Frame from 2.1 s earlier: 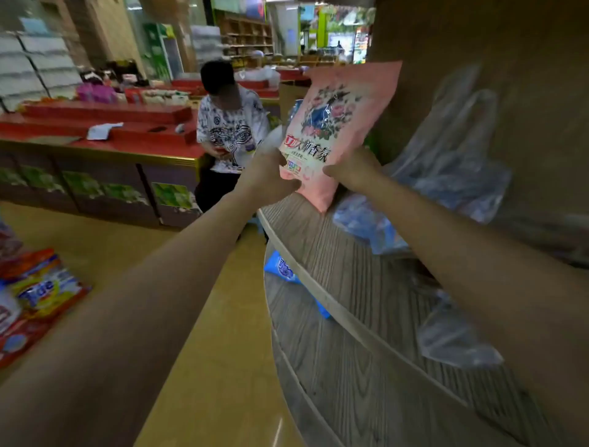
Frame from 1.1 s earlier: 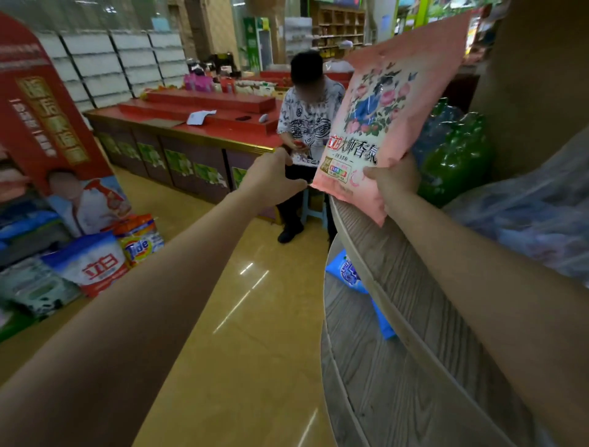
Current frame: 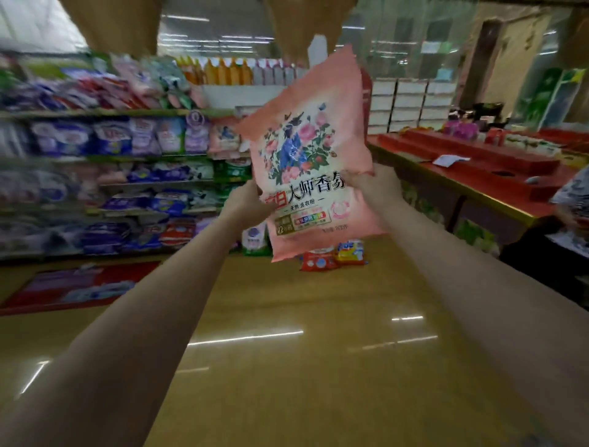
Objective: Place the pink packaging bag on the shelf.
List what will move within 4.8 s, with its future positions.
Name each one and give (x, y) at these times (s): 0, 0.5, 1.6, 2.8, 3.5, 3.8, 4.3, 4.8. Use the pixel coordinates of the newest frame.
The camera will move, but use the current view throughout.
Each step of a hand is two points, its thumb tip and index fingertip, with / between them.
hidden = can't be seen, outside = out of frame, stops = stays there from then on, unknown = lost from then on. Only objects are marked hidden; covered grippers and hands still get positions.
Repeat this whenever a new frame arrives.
pink floral detergent bag: (311, 161) (228, 143) (225, 110) (206, 110) (197, 102) (195, 90) (213, 99) (231, 90)
left hand: (275, 202)/(260, 192) (185, 176)/(191, 198) (195, 112)/(191, 129) (181, 106)/(182, 122) (175, 99)/(175, 112) (175, 89)/(178, 99) (194, 97)/(196, 107) (224, 97)/(222, 102)
right hand: (338, 171)/(345, 169) (275, 145)/(275, 165) (255, 113)/(252, 125) (230, 109)/(230, 120) (223, 104)/(229, 111) (214, 94)/(216, 100) (226, 103)/(228, 107) (245, 93)/(246, 97)

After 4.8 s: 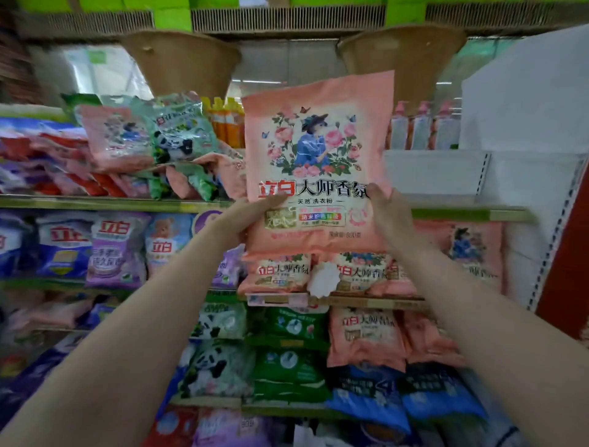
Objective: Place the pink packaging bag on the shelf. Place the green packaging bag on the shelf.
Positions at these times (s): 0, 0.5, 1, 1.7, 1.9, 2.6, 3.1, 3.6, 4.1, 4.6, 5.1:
pink floral detergent bag: (318, 170) (334, 166) (377, 163) (442, 156) (445, 160) (448, 154) (447, 155) stops
left hand: (289, 197)/(280, 207) (309, 173)/(301, 177) (359, 188)/(355, 178) (431, 175)/(419, 167) (434, 191)/(427, 179) (424, 184)/(409, 169) (426, 184)/(413, 179) (413, 186)/(406, 176) (375, 183)/(370, 173) (320, 182)/(311, 170) (267, 184)/(250, 177)
right hand: (368, 183)/(365, 193) (376, 174)/(371, 185) (420, 173)/(414, 182) (457, 183)/(467, 175) (466, 183)/(473, 176) (458, 187)/(472, 178) (459, 187)/(470, 177) (453, 186)/(460, 176) (403, 181)/(405, 169) (343, 178)/(344, 164) (283, 187)/(285, 173)

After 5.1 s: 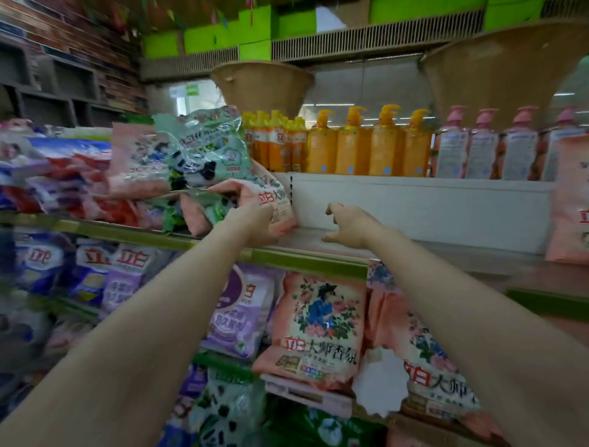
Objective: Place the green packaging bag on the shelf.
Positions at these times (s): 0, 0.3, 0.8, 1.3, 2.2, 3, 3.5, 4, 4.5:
green panda detergent bag: (204, 149) (204, 149) (204, 149) (204, 149) (219, 155) (281, 131) (382, 153) (459, 187) (475, 190)
left hand: (293, 231)/(273, 217) (238, 243)/(225, 221) (221, 210)/(209, 192) (202, 179)/(187, 164) (200, 156)/(184, 165) (239, 138)/(233, 138) (351, 158)/(340, 155) (427, 200)/(416, 194) (446, 205)/(426, 202)
right hand: (319, 236)/(327, 213) (275, 244)/(285, 219) (255, 209)/(263, 182) (230, 181)/(242, 165) (219, 160)/(250, 167) (274, 152)/(307, 147) (389, 172)/(422, 165) (477, 219)/(498, 210) (498, 227)/(519, 217)

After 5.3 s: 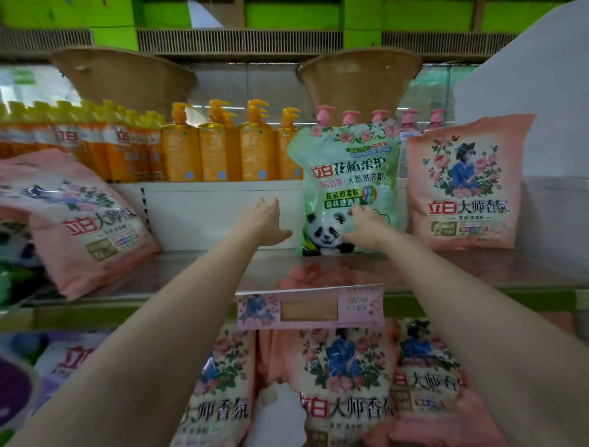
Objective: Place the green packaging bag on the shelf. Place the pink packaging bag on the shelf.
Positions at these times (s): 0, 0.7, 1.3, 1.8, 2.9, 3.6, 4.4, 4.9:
pink floral detergent bag: (83, 224) (83, 224) (83, 224) (83, 214) (82, 184) (89, 169) (358, 172) (472, 192)
left hand: (291, 230)/(271, 209) (125, 268)/(103, 236) outside (39, 255)/outside (17, 198)/outside outside (320, 195)/(305, 211) (434, 214)/(421, 216)
right hand: (338, 237)/(352, 208) (196, 269)/(218, 229) (14, 295)/(55, 243) (83, 252)/(105, 217) (133, 203)/(127, 219) (132, 191)/(173, 205) (425, 184)/(434, 183) (511, 211)/(510, 207)

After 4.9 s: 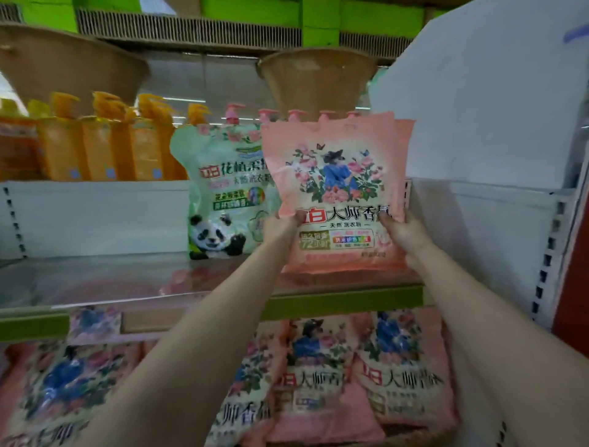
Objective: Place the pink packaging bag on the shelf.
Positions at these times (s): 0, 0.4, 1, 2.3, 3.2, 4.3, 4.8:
pink floral detergent bag: (339, 194) (363, 190) stops
left hand: (304, 216)/(296, 217) (333, 210)/(330, 218) (336, 214)/(322, 223) (22, 297)/(4, 261) unknown
right hand: (375, 212)/(380, 208) (397, 218)/(408, 198) (395, 217)/(408, 196) (108, 299)/(145, 252) unknown

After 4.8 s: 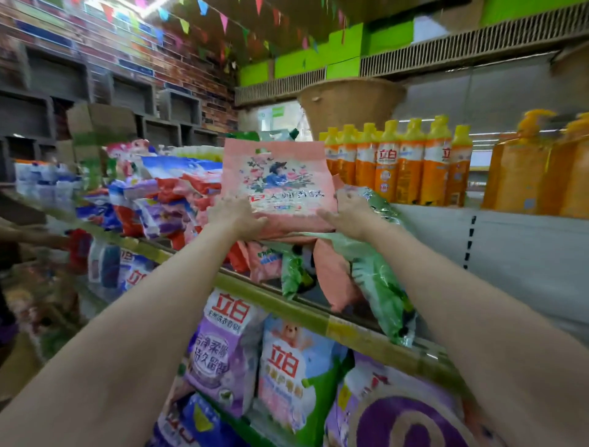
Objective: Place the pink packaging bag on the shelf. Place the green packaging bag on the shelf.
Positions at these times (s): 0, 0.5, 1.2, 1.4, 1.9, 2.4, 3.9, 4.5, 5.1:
pink floral detergent bag with handle slot: (279, 187) (274, 191) (358, 147) (415, 155) outside outside hidden hidden hidden
left hand: (271, 216)/(241, 207) (270, 200)/(219, 215) (328, 172)/(293, 180) (373, 183)/(333, 190) (548, 205)/(469, 212) outside unknown
right hand: (316, 210)/(339, 193) (303, 207)/(334, 199) (388, 186)/(398, 196) (447, 201)/(455, 203) outside unknown

